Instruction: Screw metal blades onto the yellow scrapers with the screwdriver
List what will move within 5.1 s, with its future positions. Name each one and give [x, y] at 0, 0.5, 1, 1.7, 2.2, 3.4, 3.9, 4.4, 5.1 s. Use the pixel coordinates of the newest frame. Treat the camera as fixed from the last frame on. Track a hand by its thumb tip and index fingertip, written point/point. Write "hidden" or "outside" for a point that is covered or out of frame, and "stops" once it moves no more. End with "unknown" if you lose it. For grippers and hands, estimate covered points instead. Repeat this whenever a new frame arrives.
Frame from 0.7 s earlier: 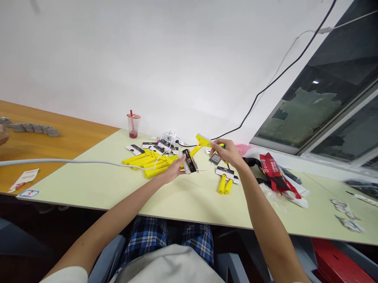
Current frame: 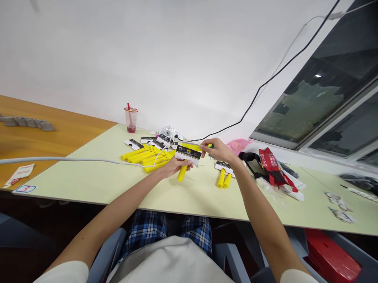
green and yellow screwdriver: [208, 146] [206, 145] [210, 146] [229, 152] hidden [204, 154] [201, 153] [201, 154] [203, 156]
yellow scraper: [185, 164] [180, 167] [188, 164] [214, 170] [217, 174] stops
black and white card sleeve: [188, 155] [186, 151] [193, 149] [217, 156] [219, 166] stops
left hand: [192, 162]/[192, 162] [190, 155]/[189, 163] [193, 162]/[195, 163] [200, 184]/[203, 181] [199, 180]/[200, 180] [173, 159]/[174, 157] [167, 158]/[166, 155] [169, 157]/[170, 153] [189, 157]/[186, 150]
right hand: [198, 147]/[202, 154] [194, 144]/[201, 152] [200, 148]/[204, 151] [221, 156]/[223, 156] [223, 165]/[226, 164] [205, 149]/[207, 152] [201, 152]/[202, 149] [200, 153]/[202, 151] [201, 150]/[201, 152]

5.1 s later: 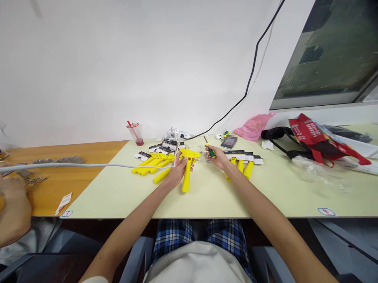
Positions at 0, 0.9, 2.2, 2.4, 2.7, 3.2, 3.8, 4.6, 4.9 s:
green and yellow screwdriver: [210, 149] [206, 157] [209, 158] stops
yellow scraper: [188, 168] [192, 167] [201, 168] [202, 169] stops
left hand: [189, 157]/[187, 149] [191, 157]/[189, 154] [185, 149]/[182, 151] [186, 151]/[183, 148] [185, 152]/[181, 148] [186, 151]/[182, 155] [192, 156]/[185, 158] [195, 160]/[192, 155] [196, 161]/[192, 155]
right hand: [205, 144]/[207, 146] [193, 154]/[202, 155] [197, 155]/[205, 157] stops

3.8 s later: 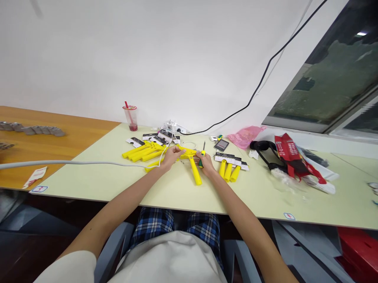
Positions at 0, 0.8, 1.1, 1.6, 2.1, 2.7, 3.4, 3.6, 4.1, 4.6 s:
green and yellow screwdriver: [203, 156] [204, 155] [204, 155] [199, 156] [203, 154] [206, 152] [204, 154] [204, 153] [205, 153] [210, 152]
yellow scraper: [194, 166] [195, 168] [195, 167] [195, 164] [198, 163] [201, 161] [199, 162] [200, 163] [200, 162] [202, 161]
left hand: [188, 151]/[180, 152] [190, 156]/[187, 151] [191, 157]/[188, 151] [189, 153]/[186, 148] [188, 150]/[187, 144] [183, 155]/[183, 154] [184, 163]/[185, 164] [184, 163]/[184, 164] [184, 159]/[185, 160] [192, 157]/[192, 158]

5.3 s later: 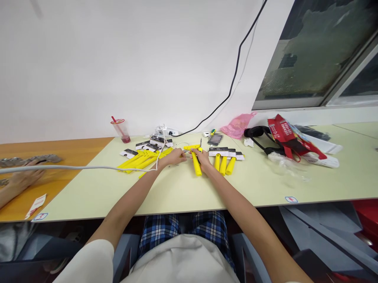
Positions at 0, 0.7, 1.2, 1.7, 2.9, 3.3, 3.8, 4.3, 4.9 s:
green and yellow screwdriver: [200, 149] [190, 153] [189, 154] [189, 154] [200, 148] [198, 149] [186, 156] [185, 158] [191, 153]
yellow scraper: [196, 160] [190, 165] [191, 167] [191, 167] [197, 160] [196, 160] [191, 169] [191, 169] [193, 165]
metal scraper blade: [187, 154] [175, 154] [177, 155] [178, 155] hidden hidden hidden hidden hidden
left hand: [186, 160]/[184, 160] [177, 153]/[175, 156] [180, 157]/[176, 157] [179, 158]/[176, 157] [182, 158]/[184, 158] [183, 154]/[180, 154] [182, 155]/[179, 157] [183, 157]/[180, 156] [180, 153]/[180, 153]
right hand: [190, 149]/[192, 149] [180, 157]/[183, 157] [179, 158]/[183, 158] [178, 158]/[182, 158] [191, 147]/[192, 150] [189, 149]/[190, 151] [177, 162]/[180, 162] [176, 164]/[180, 163] [181, 154]/[184, 157]

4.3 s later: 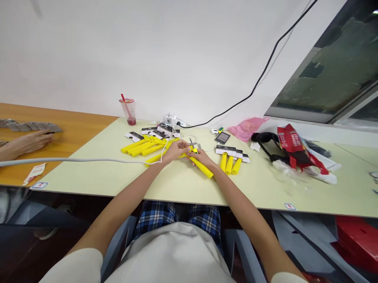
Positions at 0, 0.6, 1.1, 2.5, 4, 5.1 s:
green and yellow screwdriver: [194, 150] [201, 146] [201, 146] [201, 146] [200, 151] [202, 142]
yellow scraper: [198, 163] [200, 159] [199, 159] [198, 158] [174, 145] [172, 144]
left hand: [192, 149]/[189, 147] [189, 144]/[188, 145] [190, 146]/[187, 145] [192, 156]/[195, 143] [183, 141]/[176, 129] [176, 141]/[173, 127]
right hand: [184, 155]/[188, 155] [191, 146]/[193, 149] [191, 146]/[192, 149] [193, 144]/[195, 148] [196, 142]/[198, 145] [200, 141]/[205, 140]

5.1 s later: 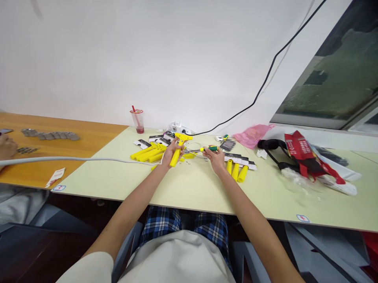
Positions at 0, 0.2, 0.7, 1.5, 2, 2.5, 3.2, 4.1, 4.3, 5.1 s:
green and yellow screwdriver: [207, 149] [206, 150] [203, 150] [211, 147] [214, 146] [213, 146] [213, 146] [213, 146] [212, 147] [209, 149]
yellow scraper: [178, 151] [178, 151] [179, 151] [181, 155] [188, 163] [189, 163] [188, 163] [189, 164] [189, 164] [188, 168]
left hand: [181, 148]/[179, 135] [182, 149]/[180, 135] [183, 149]/[181, 137] [186, 152]/[184, 143] [193, 160]/[193, 152] [194, 161]/[194, 153] [191, 152]/[194, 151] [196, 161]/[194, 155] [196, 160]/[193, 154] [195, 153]/[198, 154]
right hand: [205, 148]/[210, 147] [205, 147]/[210, 143] [200, 150]/[205, 145] [211, 144]/[216, 143] [215, 142]/[221, 142] [213, 143]/[220, 141] [213, 143]/[218, 141] [213, 143]/[218, 143] [212, 143]/[218, 143] [210, 144]/[214, 145]

